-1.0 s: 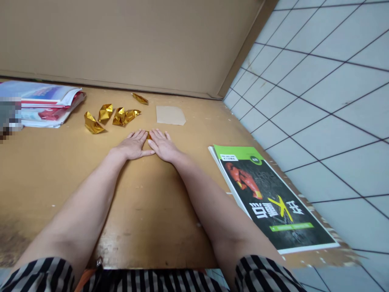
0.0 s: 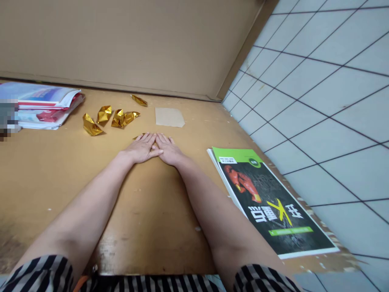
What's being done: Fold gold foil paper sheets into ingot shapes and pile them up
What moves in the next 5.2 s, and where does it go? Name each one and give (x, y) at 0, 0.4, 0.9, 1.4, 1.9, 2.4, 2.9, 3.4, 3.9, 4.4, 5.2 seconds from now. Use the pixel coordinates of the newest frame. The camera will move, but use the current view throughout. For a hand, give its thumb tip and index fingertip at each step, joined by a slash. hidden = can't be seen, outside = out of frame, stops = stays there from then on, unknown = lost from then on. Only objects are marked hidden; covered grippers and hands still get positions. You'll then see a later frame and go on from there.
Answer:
left hand: (162, 149)/(155, 135) (154, 149)/(147, 136) (151, 150)/(149, 136) (153, 148)/(155, 136) (144, 143)/(146, 140) (146, 144)/(146, 144) (145, 138)/(146, 141) (145, 136)/(142, 138) (142, 134)/(141, 135) (140, 137)/(143, 133) (144, 135)/(142, 134)
right hand: (150, 145)/(152, 135) (151, 145)/(153, 135) (144, 143)/(147, 135) (152, 145)/(152, 135) (155, 143)/(150, 139) (158, 141)/(153, 143) (158, 136)/(161, 135) (163, 131)/(167, 137) (165, 129)/(170, 138) (163, 132)/(169, 136) (162, 132)/(163, 132)

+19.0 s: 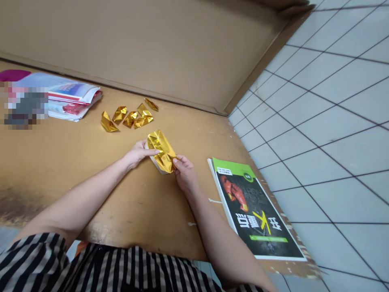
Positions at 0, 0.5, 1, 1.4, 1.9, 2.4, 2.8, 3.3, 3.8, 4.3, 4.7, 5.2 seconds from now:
gold foil sheet with beige back: (161, 152) (152, 165) (151, 146) (157, 147) (148, 144) (154, 147) stops
left hand: (161, 153)/(158, 147) (155, 159)/(159, 149) (143, 141)/(142, 135) (156, 150)/(158, 142) (158, 158)/(163, 147) (154, 156)/(153, 144) (150, 150)/(147, 139) (154, 155)/(155, 145) (155, 155)/(156, 146) (154, 155)/(153, 144) (145, 146)/(148, 141) (142, 145)/(147, 138)
right hand: (171, 158)/(174, 159) (166, 155)/(167, 156) (163, 145)/(168, 149) (162, 150)/(165, 154) (149, 152)/(149, 141) (150, 153)/(153, 144) (150, 155)/(156, 145) (150, 155)/(157, 145) (155, 151)/(161, 142) (150, 154)/(155, 145) (163, 151)/(159, 146) (165, 152)/(162, 143)

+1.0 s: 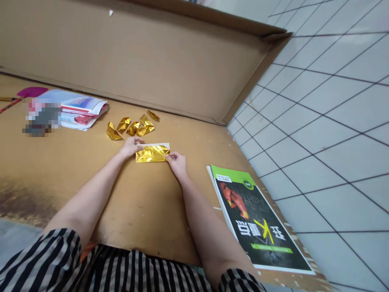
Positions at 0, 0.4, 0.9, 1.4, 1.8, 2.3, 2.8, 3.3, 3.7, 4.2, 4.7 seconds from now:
left hand: (145, 149)/(144, 143) (157, 157)/(159, 150) (159, 165)/(164, 155) (155, 163)/(155, 152) (152, 158)/(149, 147) (155, 162)/(156, 153) (156, 162)/(157, 153) (155, 162)/(155, 152) (147, 153)/(150, 149) (144, 152)/(149, 146) (146, 152)/(152, 148)
right hand: (164, 153)/(168, 157) (163, 158)/(165, 162) (150, 159)/(151, 149) (151, 160)/(155, 152) (152, 162)/(157, 153) (151, 162)/(158, 153) (156, 158)/(162, 150) (152, 161)/(156, 153) (164, 158)/(160, 154) (166, 160)/(163, 151) (168, 160)/(165, 150)

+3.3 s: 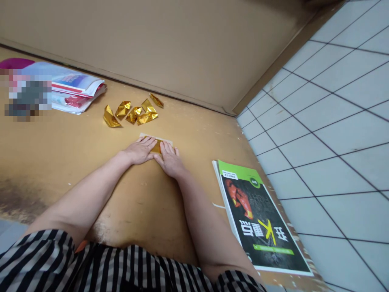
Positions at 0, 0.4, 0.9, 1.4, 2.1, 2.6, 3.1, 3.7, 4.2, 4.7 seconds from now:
gold foil sheet with beige back: (157, 145) (157, 145) (158, 145) (159, 145) (157, 144) (153, 141) (156, 140) (161, 133) stops
left hand: (156, 154)/(157, 142) (148, 143)/(151, 139) (145, 142)/(150, 136) (147, 143)/(153, 138) (161, 166)/(161, 150) (154, 163)/(154, 146) (155, 160)/(155, 143) (161, 151)/(159, 136) stops
right hand: (153, 152)/(158, 143) (166, 150)/(163, 144) (169, 151)/(165, 142) (170, 151)/(168, 140) (171, 151)/(169, 141) (152, 150)/(152, 139) (144, 150)/(150, 139) (152, 142)/(157, 133) (153, 143)/(158, 134) (161, 144)/(163, 136)

